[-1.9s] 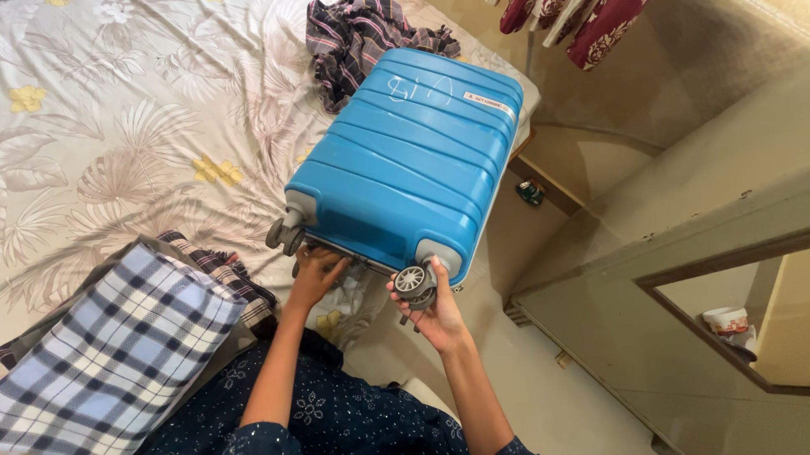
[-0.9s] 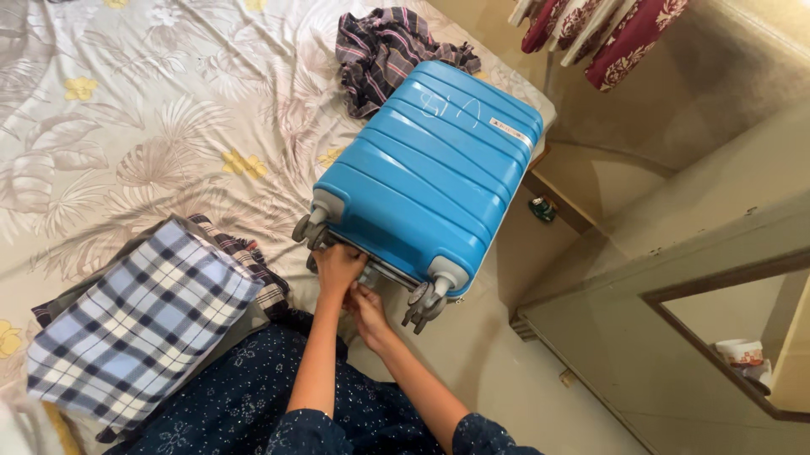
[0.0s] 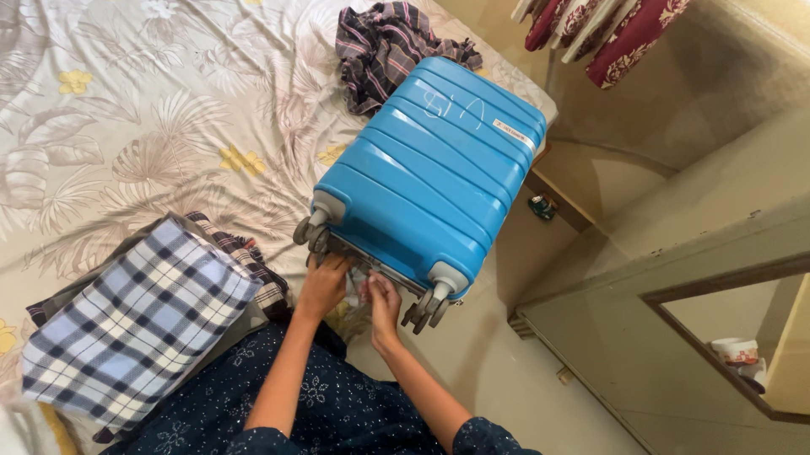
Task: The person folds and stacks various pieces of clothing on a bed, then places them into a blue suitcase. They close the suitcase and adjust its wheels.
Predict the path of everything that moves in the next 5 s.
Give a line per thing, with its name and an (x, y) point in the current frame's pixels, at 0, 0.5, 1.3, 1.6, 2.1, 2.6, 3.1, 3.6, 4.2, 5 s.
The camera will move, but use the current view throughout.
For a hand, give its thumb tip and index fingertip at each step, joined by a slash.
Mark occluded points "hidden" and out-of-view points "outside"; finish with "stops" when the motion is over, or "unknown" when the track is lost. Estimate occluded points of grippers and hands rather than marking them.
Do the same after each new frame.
left hand: (344, 274)/(352, 260) (337, 264)/(334, 249) (344, 253)/(341, 247) (353, 261)/(347, 249) (347, 280)/(345, 252) (341, 289)/(349, 254) (348, 286)/(352, 258) (392, 314)/(396, 272) (421, 285)/(440, 251) (378, 277)/(385, 254)
right hand: (374, 278)/(370, 272) (363, 296)/(373, 269) (375, 267)/(383, 270) (379, 268)/(385, 270) (371, 275)/(379, 273) (382, 292)/(396, 279) (371, 323)/(370, 316) (448, 311)/(452, 307) (399, 321)/(403, 314) (280, 263)/(287, 260)

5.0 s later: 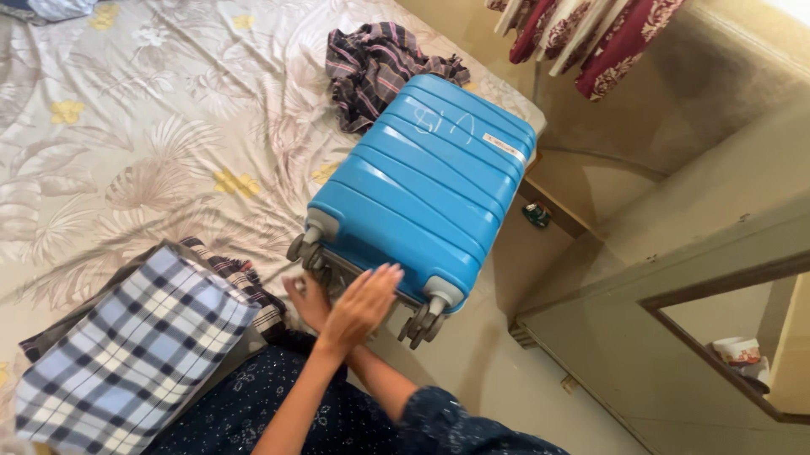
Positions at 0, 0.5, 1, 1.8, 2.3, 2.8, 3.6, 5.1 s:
blue hard-shell suitcase: (425, 188) (422, 177) (428, 180) (374, 180) (380, 180) (378, 175) (370, 186) (366, 185)
left hand: (386, 296)/(392, 273) (320, 255)/(303, 240) (303, 258)/(308, 248) (406, 315)/(404, 314) (406, 316)/(404, 311) (399, 316)/(403, 311) (372, 321)/(370, 325) (332, 288)/(331, 282)
right hand: (287, 284)/(293, 281) (444, 264)/(499, 254) (465, 249)/(488, 238) (476, 154)/(485, 144) (406, 312)/(414, 305) (411, 321)/(423, 304) (399, 318)/(395, 328) (415, 301)/(429, 287)

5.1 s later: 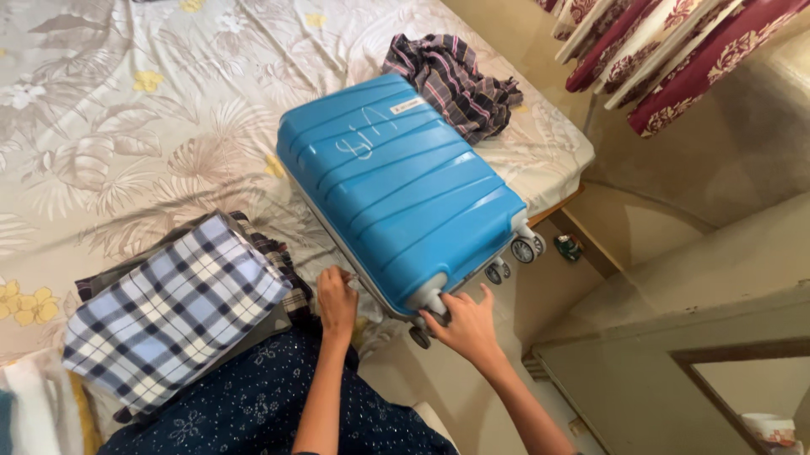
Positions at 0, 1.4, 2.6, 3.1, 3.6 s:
left hand: (347, 284)/(347, 279) (377, 304)/(377, 300) (387, 305)/(380, 309) (392, 286)/(385, 294) (358, 290)/(335, 268)
right hand: (423, 313)/(440, 302) (433, 307)/(451, 291) (438, 309)/(455, 293) (463, 301)/(479, 285) (480, 279)/(493, 268)

